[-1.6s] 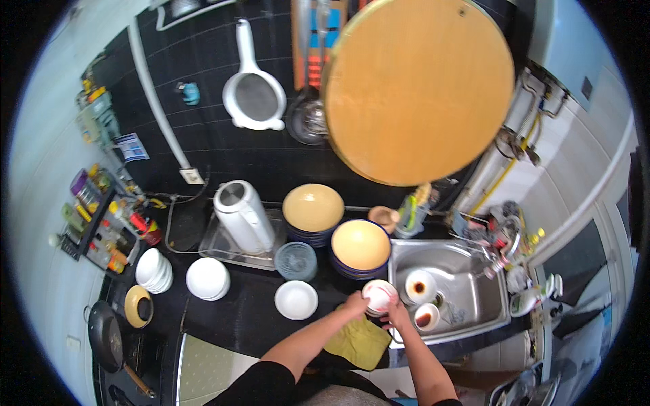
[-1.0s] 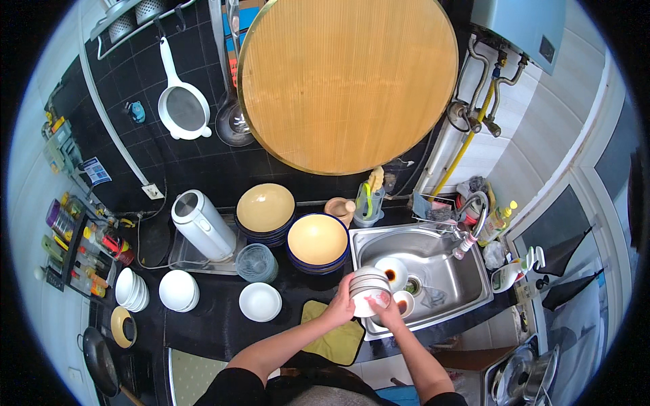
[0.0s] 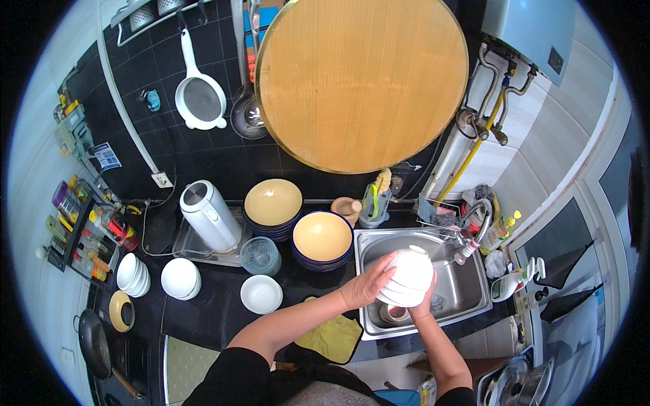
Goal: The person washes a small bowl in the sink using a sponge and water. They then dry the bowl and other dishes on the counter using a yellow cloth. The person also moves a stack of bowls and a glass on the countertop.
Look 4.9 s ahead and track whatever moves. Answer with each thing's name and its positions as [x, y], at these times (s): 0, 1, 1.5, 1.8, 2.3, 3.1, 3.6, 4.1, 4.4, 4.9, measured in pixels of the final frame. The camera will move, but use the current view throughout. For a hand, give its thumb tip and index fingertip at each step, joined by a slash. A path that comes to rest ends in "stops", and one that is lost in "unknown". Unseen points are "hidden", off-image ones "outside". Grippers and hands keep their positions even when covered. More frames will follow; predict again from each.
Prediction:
stack of small white bowls with red pattern: [407, 277] [341, 295] [351, 287] [349, 286] [330, 290] hidden hidden hidden hidden hidden
small silvery packet: hidden hidden hidden hidden [112, 259] [112, 259] [112, 259] [110, 261] [104, 269] [102, 269]
left hand: [385, 285]/[394, 269] [330, 306]/[324, 290] [346, 288]/[333, 287] [342, 294]/[329, 291] [231, 301]/[237, 296] [121, 288]/[120, 285] [114, 273]/[110, 271] [108, 272]/[108, 271] [105, 281]/[103, 279] [104, 281]/[102, 278]
right hand: [409, 277]/[425, 261] [348, 304]/[351, 298] [353, 291]/[359, 288] [361, 286]/[367, 285] [334, 295]/[335, 280] [160, 270]/[155, 259] [121, 254]/[119, 245] [123, 259]/[121, 250] [111, 243]/[114, 226] [111, 235]/[116, 219]

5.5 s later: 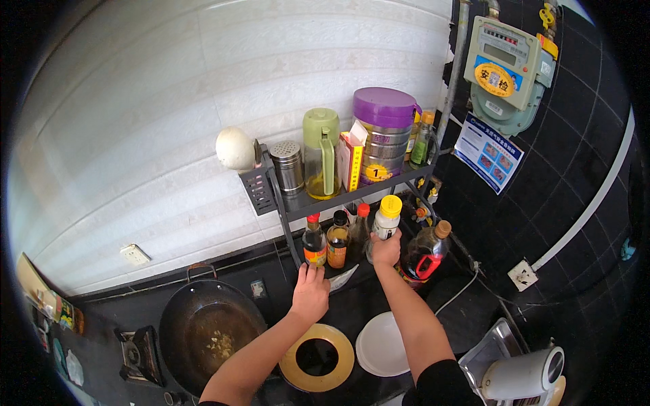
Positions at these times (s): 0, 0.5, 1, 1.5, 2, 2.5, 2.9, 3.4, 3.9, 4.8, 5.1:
white bottle with yellow cap: [385, 223] [376, 232] [372, 238] [372, 238] [373, 237] [380, 220] [372, 215] stops
large dark bottle with red handle: [425, 255] [425, 255] [420, 259] [421, 259] [426, 255] [426, 255] [426, 255] [423, 259] [426, 255] [402, 218] [401, 221]
left hand: [325, 291]/[323, 284] [328, 294]/[327, 287] [329, 293]/[328, 288] [332, 294]/[330, 287] [334, 295]/[331, 284] [331, 293]/[329, 285] [334, 293]/[330, 285] [340, 296]/[332, 284] [340, 294]/[332, 284] [337, 293]/[333, 282] [342, 295]/[340, 280]
right hand: [373, 235]/[397, 229] [368, 247]/[391, 234] [416, 267]/[423, 268] [423, 262]/[427, 264] [368, 260]/[398, 241] [375, 232]/[393, 220] [370, 237]/[385, 221] [423, 267]/[428, 268] [434, 253]/[436, 252] [405, 218]/[406, 216] [416, 239]/[420, 231]

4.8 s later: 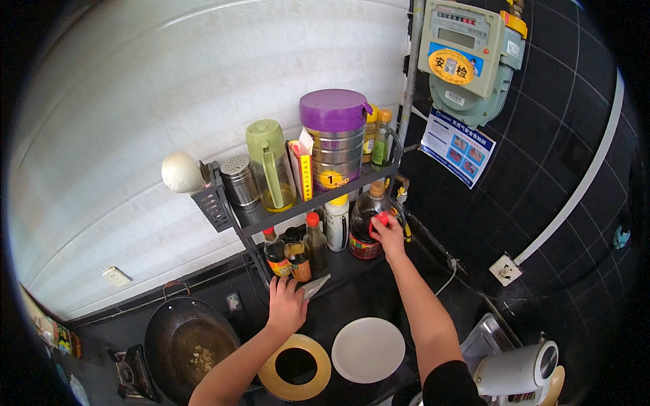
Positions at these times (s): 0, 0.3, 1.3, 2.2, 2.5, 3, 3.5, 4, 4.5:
grey kettle power cord: [440, 290] [440, 290] [440, 290] [433, 335] [458, 339] [435, 328] [522, 334] [537, 373] [530, 384]
left hand: [307, 302]/[302, 292] [312, 304]/[308, 291] [388, 334]/[389, 326] [442, 311]/[432, 310] [463, 309]/[462, 311] [444, 292]/[447, 286] [520, 329]/[526, 321] [547, 359]/[553, 352] [461, 315]/[462, 310]
right hand: [373, 221]/[376, 218] [386, 242]/[392, 232] [452, 359]/[457, 348] [447, 366]/[451, 368] [457, 377]/[459, 374] [454, 387]/[456, 377] [532, 399]/[546, 387] outside/[544, 397] outside/[514, 402]

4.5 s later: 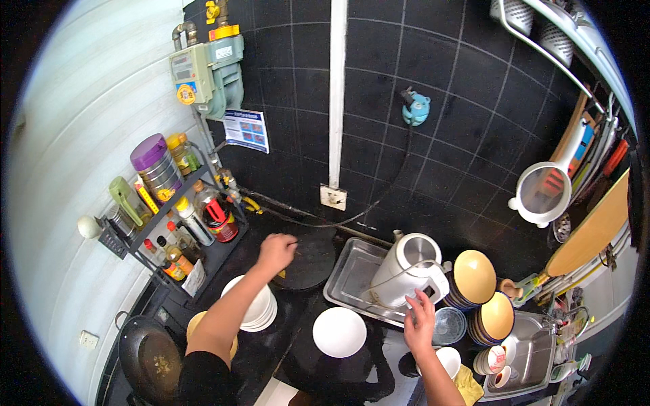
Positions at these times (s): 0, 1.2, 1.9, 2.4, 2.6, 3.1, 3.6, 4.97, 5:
round black electric griddle: [303, 259] [303, 259] [289, 254] [272, 257] [272, 251] [272, 246] [271, 251] [275, 246] [275, 246]
left hand: [297, 246]/[297, 242] [268, 297]/[269, 302] [258, 271]/[254, 273] [242, 274]/[238, 278] [243, 269]/[239, 271] [245, 266]/[244, 268] [245, 269]/[240, 270] [326, 289]/[320, 288] [326, 290]/[320, 288]
right hand: [411, 313]/[410, 300] [344, 316]/[338, 306] [350, 316]/[344, 305] [353, 315]/[347, 305] [350, 315]/[344, 306] [346, 314]/[340, 305] [345, 319]/[338, 310] [402, 329]/[424, 324] [401, 329]/[424, 324]

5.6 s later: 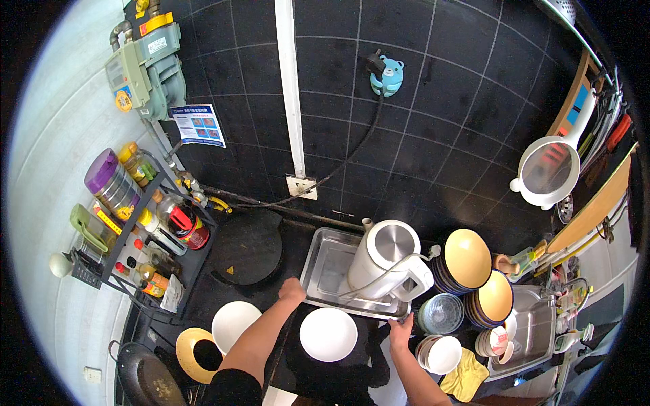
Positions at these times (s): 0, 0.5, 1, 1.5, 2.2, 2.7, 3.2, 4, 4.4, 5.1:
rectangular steel tray: [357, 274] [337, 269] [336, 269] [337, 268] stops
white electric kettle: [387, 260] [360, 254] stops
yellow cloth: [465, 377] [465, 377] [465, 377] [465, 377] [465, 377] [459, 371] [384, 367] [405, 268] [403, 277] [375, 364]
left hand: [300, 291]/[295, 287] [282, 287]/[280, 287] [276, 287]/[275, 287] [279, 286]/[273, 286] [338, 313]/[338, 308] [365, 349]/[367, 345] [354, 362]/[355, 357] [330, 347]/[334, 343] [319, 342]/[322, 338] [343, 358]/[346, 354]
right hand: [389, 319]/[410, 311] [377, 316]/[390, 306] [380, 315]/[388, 307] [379, 311]/[385, 304] [427, 363]/[427, 354] [450, 363]/[467, 358] [374, 371]/[382, 355] [397, 269]/[401, 255] [390, 281]/[392, 265] [369, 374]/[365, 361]

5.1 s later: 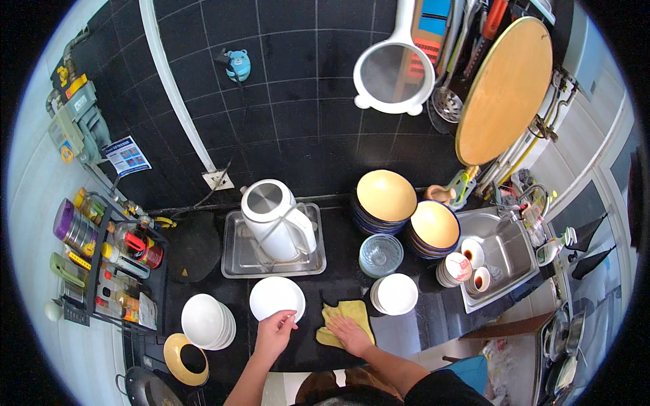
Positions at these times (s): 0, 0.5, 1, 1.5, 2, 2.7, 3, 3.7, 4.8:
yellow cloth: [345, 325] [430, 321] stops
stack of large yellow and navy bowls: [384, 201] [384, 201] [384, 201] [384, 201] [385, 202] [373, 203] [371, 204] [345, 208] [341, 207]
left hand: [292, 319]/[294, 315] [320, 323]/[321, 319] [330, 304]/[323, 295] [344, 257]/[342, 257] [356, 234]/[355, 236] [344, 235]/[342, 233] [350, 235]/[344, 230] [334, 245]/[329, 237] [419, 252]/[411, 256]
right hand: [341, 336]/[331, 324] [424, 328]/[424, 315] [418, 288]/[423, 277] [420, 192]/[419, 200] [402, 186]/[410, 201] [387, 191]/[395, 203] [387, 190]/[388, 204] [363, 187]/[363, 202] [444, 233]/[444, 245]

